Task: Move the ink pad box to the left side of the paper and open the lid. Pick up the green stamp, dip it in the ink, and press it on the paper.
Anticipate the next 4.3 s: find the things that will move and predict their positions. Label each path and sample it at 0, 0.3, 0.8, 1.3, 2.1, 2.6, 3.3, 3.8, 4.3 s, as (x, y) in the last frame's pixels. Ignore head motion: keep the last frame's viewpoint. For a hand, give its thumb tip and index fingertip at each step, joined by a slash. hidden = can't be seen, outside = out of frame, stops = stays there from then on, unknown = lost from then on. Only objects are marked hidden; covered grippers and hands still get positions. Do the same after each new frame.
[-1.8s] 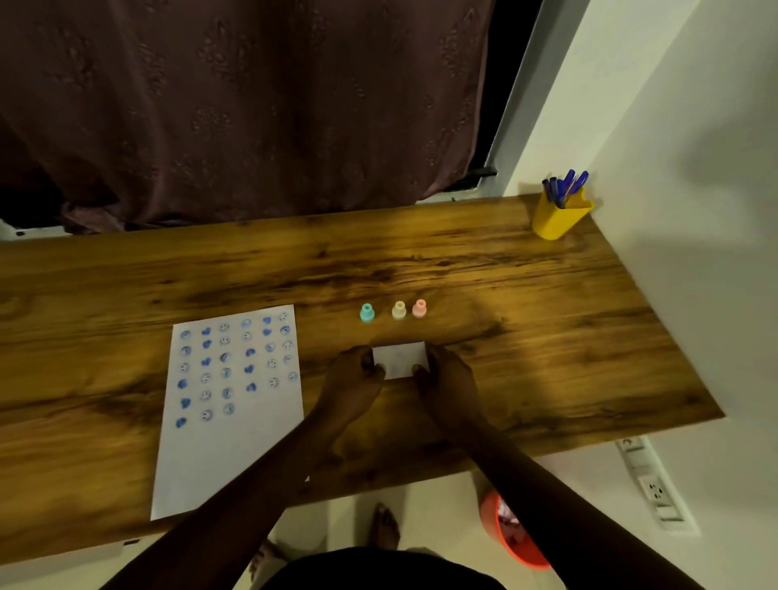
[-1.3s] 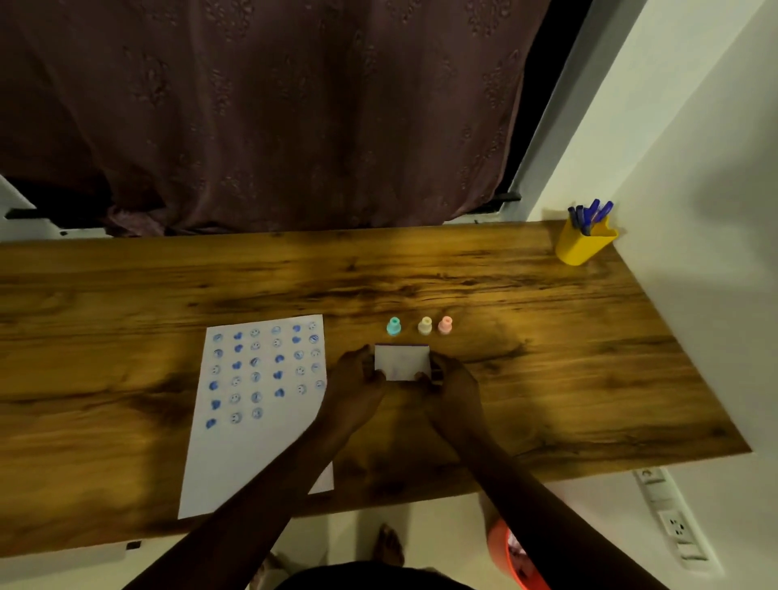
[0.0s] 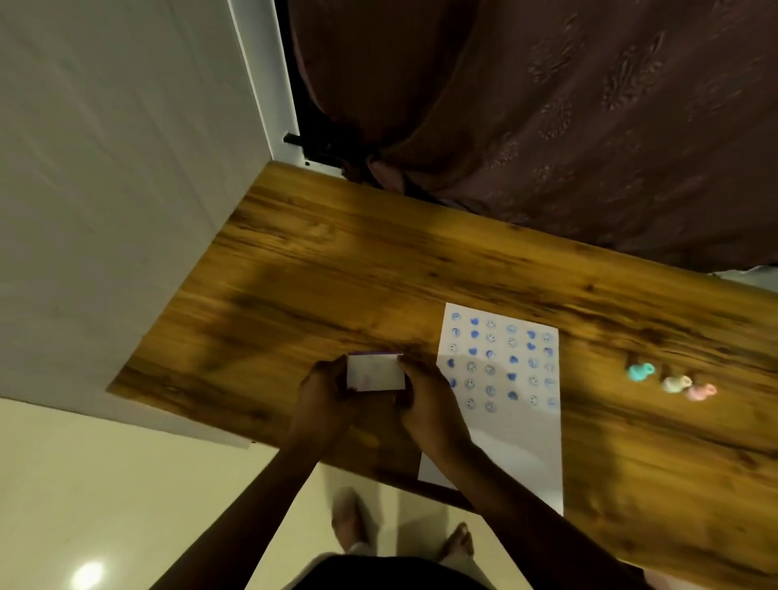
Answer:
ink pad box with white lid: (376, 372) (375, 372) (374, 368) (376, 359) stops
small green stamp: (639, 371) (639, 371) (639, 371) (639, 371) (639, 371) (639, 371) (638, 371) (637, 371) (553, 373)
left hand: (358, 388)/(347, 365) (357, 398)/(345, 358) (357, 392)/(352, 353) (361, 387)/(360, 351) (358, 386)/(358, 354) (357, 396)/(345, 348) (551, 403)/(532, 360) (589, 409)/(572, 374) (552, 392)/(544, 360)
right hand: (397, 392)/(400, 354) (402, 382)/(396, 352) (400, 355)/(396, 343) (401, 341)/(401, 335) (399, 335)/(403, 337) (421, 324)/(425, 340) (631, 380)/(634, 372) (662, 385)/(649, 368) (567, 361)/(564, 379)

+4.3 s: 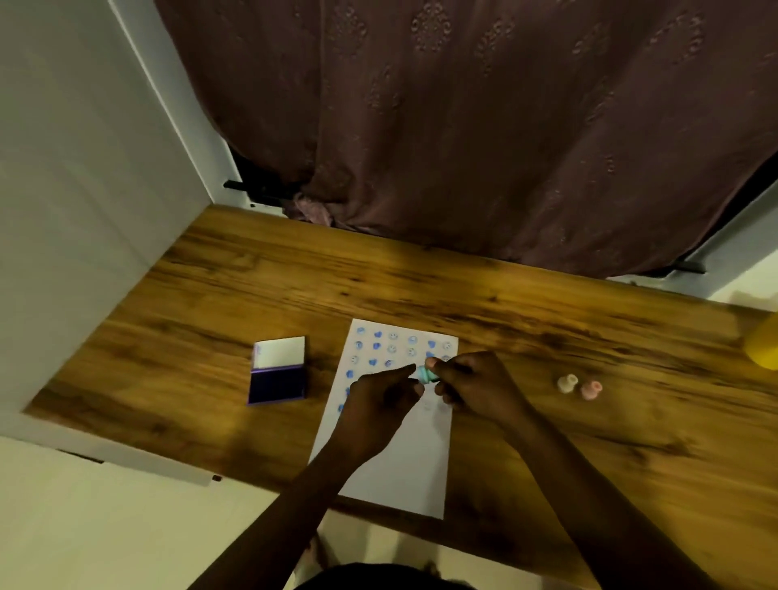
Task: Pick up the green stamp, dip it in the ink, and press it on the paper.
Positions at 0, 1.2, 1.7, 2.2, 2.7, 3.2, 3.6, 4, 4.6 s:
small green stamp: (428, 375) (291, 382) (290, 384) (363, 376) (410, 418) (408, 418) (413, 416) (424, 410) (473, 443)
green stamp cap: (419, 375) (210, 375) (226, 367) (276, 363) (320, 379) (320, 382) (345, 391) (387, 402) (470, 442)
left hand: (418, 390)/(415, 361) (214, 383)/(217, 382) (233, 374)/(231, 368) (281, 374)/(277, 366) (323, 391)/(318, 383) (324, 393)/(315, 384) (349, 401)/(348, 391) (389, 413)/(386, 371) (465, 453)/(477, 429)
right hand: (428, 359)/(433, 378) (292, 384)/(296, 372) (287, 387)/(292, 369) (354, 376)/(361, 375) (401, 413)/(410, 411) (395, 417)/(406, 411) (402, 413)/(413, 409) (420, 406)/(421, 394) (485, 437)/(477, 430)

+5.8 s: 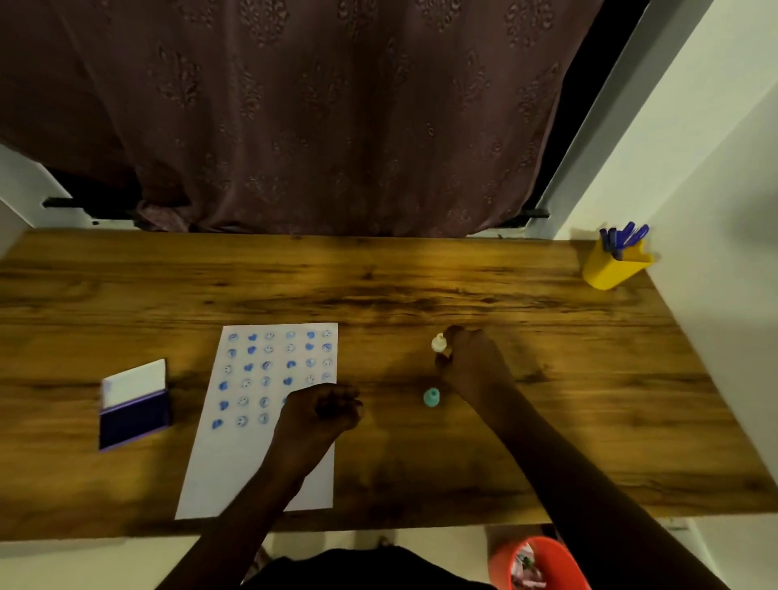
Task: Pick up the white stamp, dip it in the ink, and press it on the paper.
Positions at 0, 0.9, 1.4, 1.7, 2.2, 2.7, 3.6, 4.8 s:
small white stamp: (439, 343) (295, 373) (189, 397) (143, 414) (141, 423) (136, 420) (308, 412) (318, 406)
white stamp cap: hidden (283, 374) (130, 410) (30, 434) (16, 439) (28, 424) (184, 406) (247, 419)
left hand: (364, 409)/(362, 389) (280, 387)/(269, 354) (129, 421)/(134, 408) (27, 442)/(41, 435) (12, 447)/(25, 440) (27, 433)/(37, 426) (187, 416)/(181, 406) (253, 436)/(243, 412)
right hand: (438, 356)/(444, 336) (290, 365)/(296, 374) (166, 406)/(178, 391) (123, 419)/(134, 406) (131, 428)/(136, 414) (125, 423)/(132, 402) (295, 408)/(308, 405) (313, 404)/(313, 404)

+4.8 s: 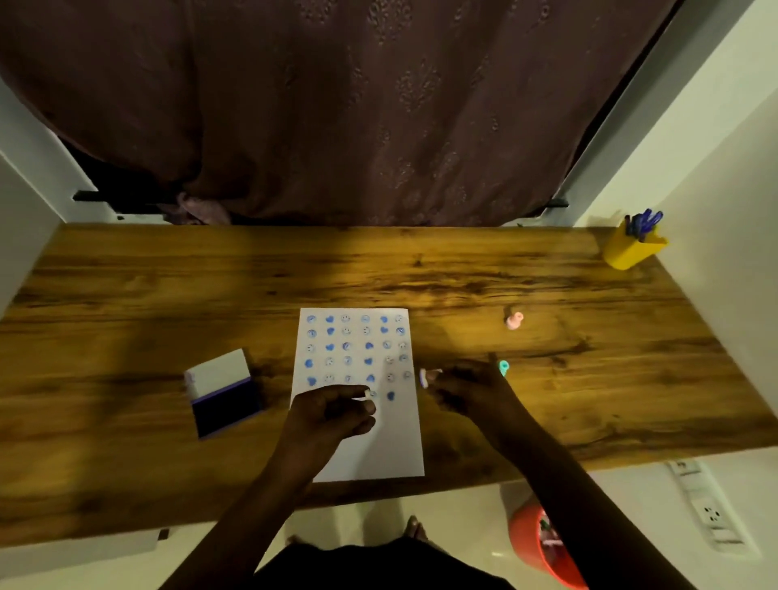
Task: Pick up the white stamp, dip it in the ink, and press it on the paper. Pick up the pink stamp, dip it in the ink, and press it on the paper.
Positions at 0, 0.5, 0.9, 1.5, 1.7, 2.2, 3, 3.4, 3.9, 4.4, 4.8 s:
small white stamp: (429, 377) (455, 411) (487, 418) (490, 391) stops
small pink stamp: (514, 320) (514, 320) (514, 320) (514, 320) (514, 320) (515, 320) (431, 372) (356, 393) (247, 399) (222, 409) (219, 412)
white stamp cap: (367, 393) (444, 409) (481, 417) hidden hidden hidden hidden hidden hidden hidden hidden
pink stamp cap: hidden hidden hidden hidden hidden hidden (428, 373) (339, 398) (180, 436) (136, 432) (142, 427)
left hand: (372, 408)/(365, 386) (438, 421)/(450, 396) (485, 430)/(486, 403) (466, 412)/(464, 394) (470, 410)/(465, 391) (467, 407)/(457, 387) (424, 388)/(420, 360) (343, 407)/(341, 395) (182, 444)/(186, 436) (139, 438)/(148, 436) (146, 432)/(154, 429)
right hand: (428, 375)/(427, 376) (460, 414)/(456, 401) (495, 413)/(486, 408) (490, 389)/(491, 383) (491, 390)/(493, 375) (514, 325)/(528, 309) (442, 359)/(438, 366) (354, 395)/(356, 385) (233, 399)/(243, 385) (220, 414)/(218, 397) (219, 417)/(219, 402)

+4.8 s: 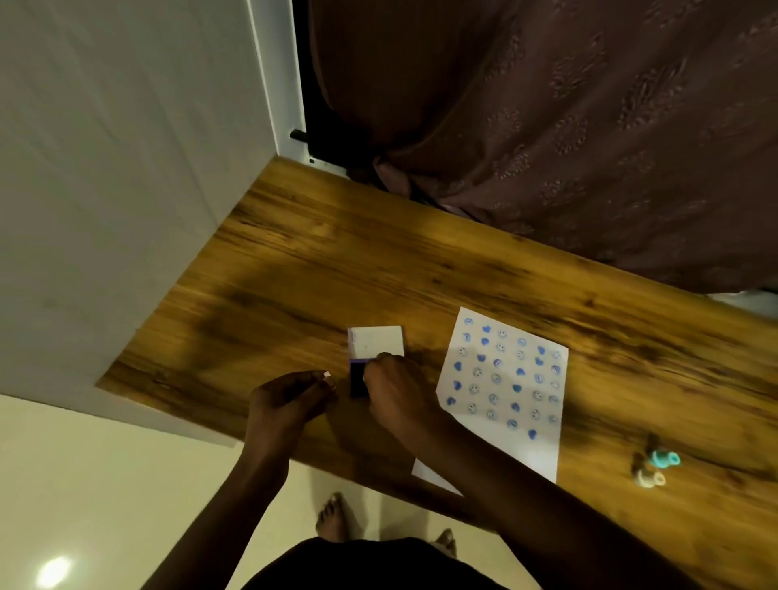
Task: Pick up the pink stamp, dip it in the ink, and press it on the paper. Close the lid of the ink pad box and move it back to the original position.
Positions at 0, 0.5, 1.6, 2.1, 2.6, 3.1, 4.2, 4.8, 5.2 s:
small pink stamp: (366, 377) (411, 361) (553, 439) (552, 440) (619, 458) (664, 508) (699, 495) (694, 497) (692, 496)
pink stamp cap: (326, 373) (383, 382) (469, 403) (480, 411) (554, 456) (649, 498) hidden hidden hidden
left hand: (329, 380)/(334, 379) (386, 393)/(384, 381) (472, 412)/(464, 400) (486, 421)/(476, 409) (552, 473)/(556, 449) (640, 503)/(659, 486) (649, 517)/(648, 495) (668, 518)/(655, 492) (596, 466)/(591, 446)
right hand: (372, 385)/(373, 370) (411, 358)/(415, 369) (549, 440)/(553, 434) (552, 437)/(558, 435) (630, 465)/(618, 462) (676, 519)/(663, 497) (706, 493)/(701, 494) (697, 505)/(696, 486) (699, 467)/(690, 432)

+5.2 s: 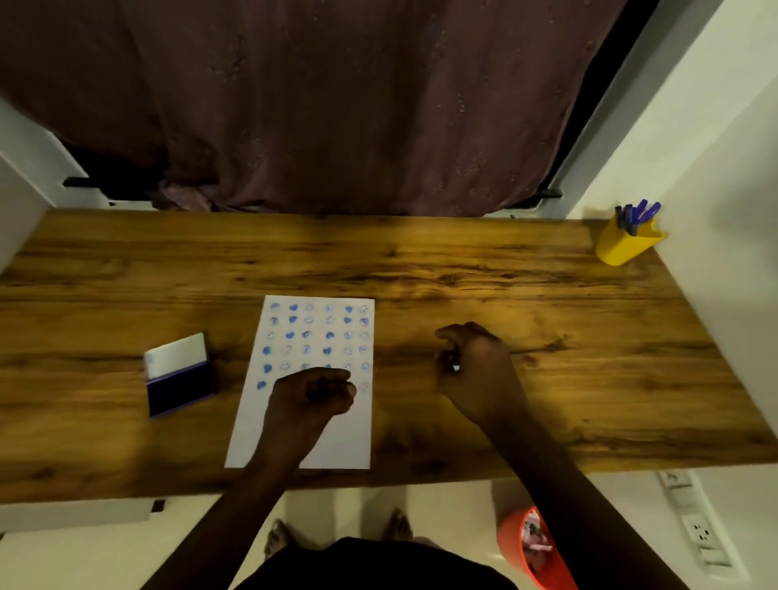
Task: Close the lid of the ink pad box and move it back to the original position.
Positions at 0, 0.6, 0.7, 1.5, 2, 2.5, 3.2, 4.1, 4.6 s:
ink pad box with white lid: (179, 375) (179, 375) (179, 375) (179, 373) (180, 372) (182, 387) (181, 395) (300, 376) (450, 425)
left hand: (356, 391)/(350, 375) (180, 391)/(176, 378) (159, 390)/(156, 382) (134, 381)/(138, 390) (135, 382)/(149, 374) (132, 392)/(138, 382) (144, 402)/(144, 393) (273, 381)/(265, 362) (427, 423)/(422, 412)
right hand: (444, 359)/(437, 332) (257, 346)/(258, 344) (238, 348)/(242, 348) (203, 353)/(210, 346) (203, 354)/(205, 343) (212, 368)/(204, 357) (201, 382)/(200, 368) (334, 374)/(337, 356) (480, 429)/(481, 418)

